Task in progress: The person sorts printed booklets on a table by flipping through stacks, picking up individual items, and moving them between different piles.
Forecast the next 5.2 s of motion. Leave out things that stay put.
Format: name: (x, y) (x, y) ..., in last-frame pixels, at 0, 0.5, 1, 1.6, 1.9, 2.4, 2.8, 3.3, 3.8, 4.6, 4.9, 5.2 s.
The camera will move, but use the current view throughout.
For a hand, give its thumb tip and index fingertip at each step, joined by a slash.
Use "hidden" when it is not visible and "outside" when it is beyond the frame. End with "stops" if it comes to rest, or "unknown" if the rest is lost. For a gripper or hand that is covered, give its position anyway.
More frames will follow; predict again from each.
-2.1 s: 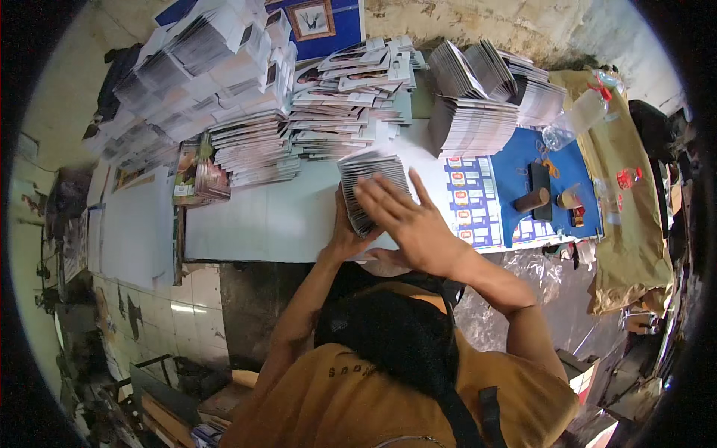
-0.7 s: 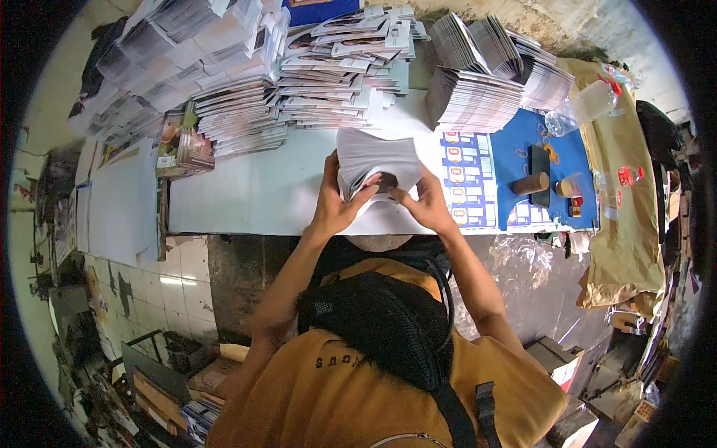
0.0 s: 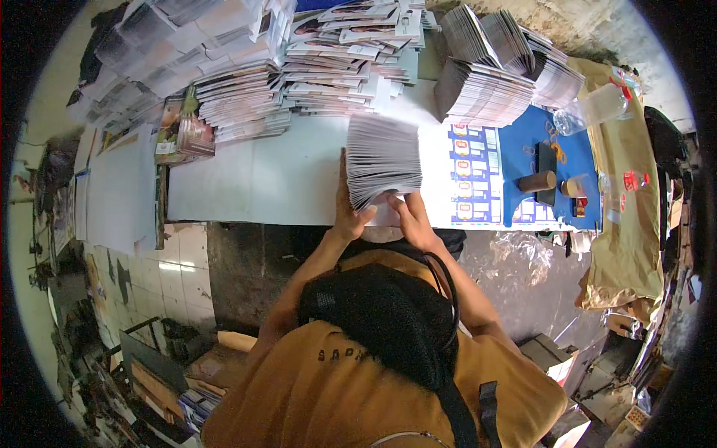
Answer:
stack of white booklets with portrait cover: (383, 166) (379, 158) (398, 193) (399, 180) (400, 177) (402, 179) (401, 179) (400, 176) (406, 178) (406, 178) (405, 180) (411, 178)
left hand: (374, 207)/(354, 162) (377, 164)/(354, 146) (413, 116)/(373, 90) (418, 132)/(407, 99) (410, 129)/(400, 100) (413, 152)/(393, 120) (406, 164)/(385, 134) (401, 181)/(391, 147) (406, 189)/(393, 151) (400, 196)/(394, 158) (401, 195)/(394, 155) (408, 191)/(379, 144)
right hand: (392, 204)/(404, 163) (389, 168)/(395, 154) (409, 177)/(411, 183) (411, 177)/(413, 184) (409, 176)/(413, 183) (412, 177)/(416, 185) (410, 178)/(416, 183) (410, 179)/(418, 189) (389, 158)/(408, 128) (405, 185)/(414, 158) (405, 185)/(415, 156) (443, 176)/(447, 165)

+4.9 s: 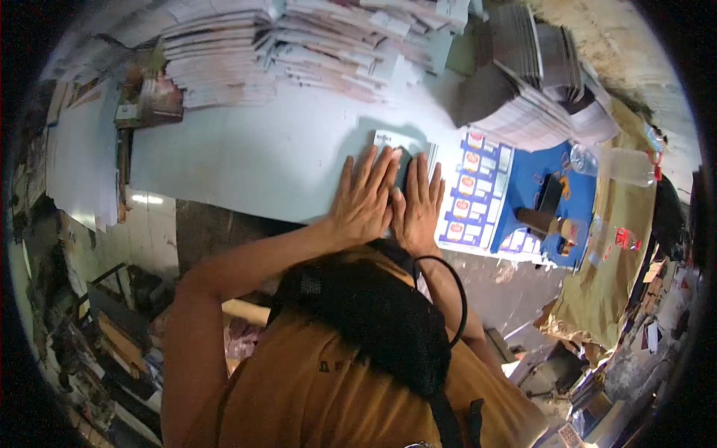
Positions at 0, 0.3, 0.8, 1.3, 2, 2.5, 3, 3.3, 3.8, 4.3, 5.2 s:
stack of white booklets with portrait cover: (401, 183) (409, 182) (338, 158) (350, 159) (366, 166) (391, 171) (403, 167) (384, 169) (386, 177) (373, 169) (365, 166)
left hand: (393, 197)/(395, 152) (402, 196)/(381, 139) (315, 165)/(325, 126) (336, 176)/(335, 135) (342, 210)/(327, 146) (372, 195)/(353, 148) (385, 222)/(347, 146) (366, 208)/(329, 148) (374, 208)/(336, 162) (381, 190)/(365, 151) (355, 185)/(362, 149)
right hand: (400, 187)/(418, 156) (444, 188)/(450, 171) (359, 157)/(357, 157) (381, 184)/(392, 135) (374, 214)/(389, 160) (393, 183)/(392, 175) (396, 187)/(399, 173) (388, 198)/(386, 184) (388, 203)/(387, 188) (412, 197)/(434, 157) (392, 180)/(397, 144)

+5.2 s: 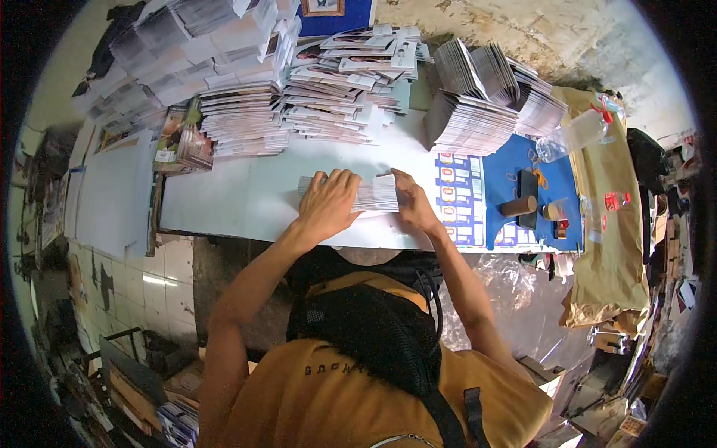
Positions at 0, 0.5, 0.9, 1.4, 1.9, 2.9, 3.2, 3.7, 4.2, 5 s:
stack of white booklets with portrait cover: (361, 195) (341, 185) (361, 183) (366, 189) (350, 198) (349, 203) (347, 203) (342, 203) (323, 205) (362, 205)
left hand: (355, 209)/(356, 178) (344, 197)/(338, 185) (348, 206)/(335, 186) (357, 199)/(349, 177) (344, 206)/(344, 181) (337, 213)/(341, 200) (333, 211)/(335, 198) (330, 209)/(325, 198) (309, 210)/(299, 205) (383, 184)/(364, 145)
right hand: (385, 206)/(383, 175) (374, 204)/(377, 174) (376, 203)/(381, 184) (388, 226)/(396, 168) (361, 211)/(357, 170) (530, 202)/(543, 193) (529, 221)/(537, 210) (528, 219)/(539, 213) (436, 217)/(466, 182) (373, 220)/(377, 227)

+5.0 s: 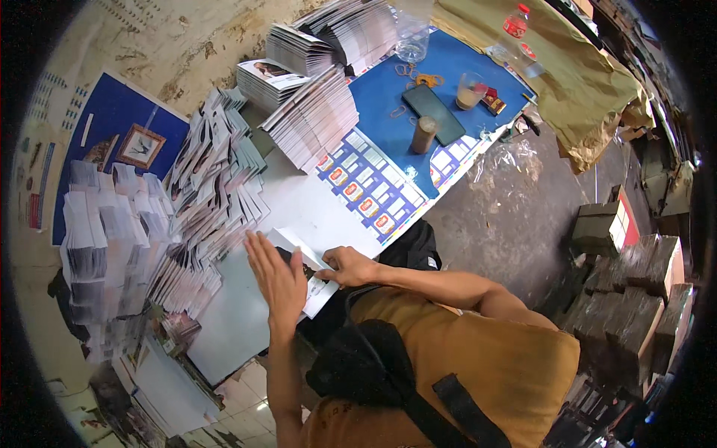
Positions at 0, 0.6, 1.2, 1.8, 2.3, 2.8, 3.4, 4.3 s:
stack of white booklets with portrait cover: (297, 271) (294, 264) (291, 245) (304, 223) (303, 251) (287, 252) (236, 358) (220, 374)
left hand: (290, 247)/(252, 233) (325, 267)/(284, 251) (285, 272)/(261, 262) (305, 284)/(248, 268) (305, 296)/(256, 274) (280, 276)/(257, 278) (223, 364)/(225, 350) (206, 379)/(213, 370)
right hand: (318, 271)/(330, 267) (327, 268)/(335, 261) (307, 254)/(292, 237) (330, 238)/(322, 226) (327, 265)/(320, 257) (297, 272)/(291, 258) (305, 255)/(302, 248) (306, 250)/(304, 244)

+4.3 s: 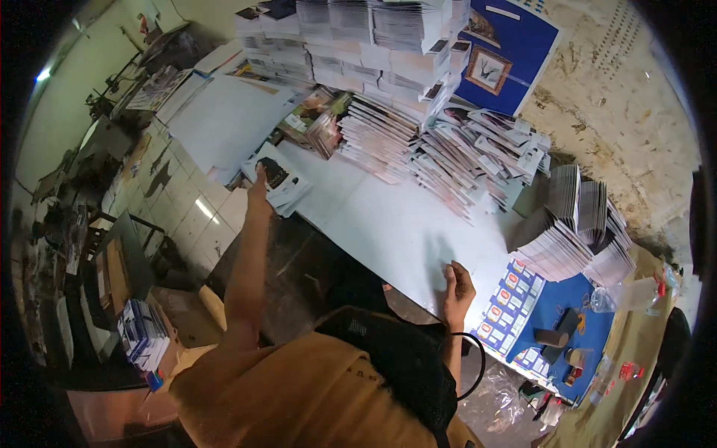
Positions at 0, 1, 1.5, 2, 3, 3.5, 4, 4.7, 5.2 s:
stack of white booklets with portrait cover: (277, 179) (293, 156) stops
stack of white booklets with portrait cover: (448, 170) (448, 170) (448, 170) (449, 169) (445, 189) (419, 228) (439, 247) (442, 248) (452, 247)
left hand: (262, 160)/(270, 166) (272, 129)/(283, 130) (258, 130)/(261, 132) (446, 165)/(434, 181) (431, 195)/(425, 196) (418, 225)/(415, 211) (430, 267)/(437, 247) (432, 256)/(443, 227) (438, 261)/(444, 232)
right hand: (451, 268)/(451, 262) (452, 266)/(452, 259) (453, 268)/(453, 261) (450, 268)/(452, 260) (441, 227)/(442, 213) (453, 234)/(458, 221) (444, 264)/(470, 237) (429, 287)/(462, 251) (456, 269)/(469, 252)

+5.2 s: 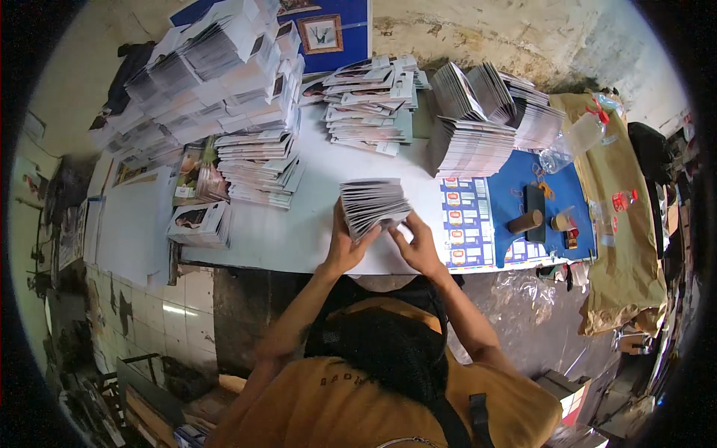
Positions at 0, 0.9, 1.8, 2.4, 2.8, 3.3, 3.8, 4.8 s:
stack of white booklets with portrait cover: (374, 209) (400, 211) (381, 205) (379, 217) (379, 209) (365, 208) (362, 219) (371, 198)
left hand: (373, 228)/(361, 201) (390, 223)/(375, 200) (377, 215)/(362, 201) (365, 241)/(369, 226) (365, 228)/(350, 211) (359, 220)/(356, 201) (362, 224)/(356, 207) (355, 197)/(359, 199)
right hand: (392, 225)/(392, 203) (398, 233)/(408, 207) (394, 223)/(396, 200) (396, 234)/(404, 205) (393, 226)/(396, 209) (410, 219)/(418, 170) (372, 215)/(375, 203) (394, 220)/(394, 195)

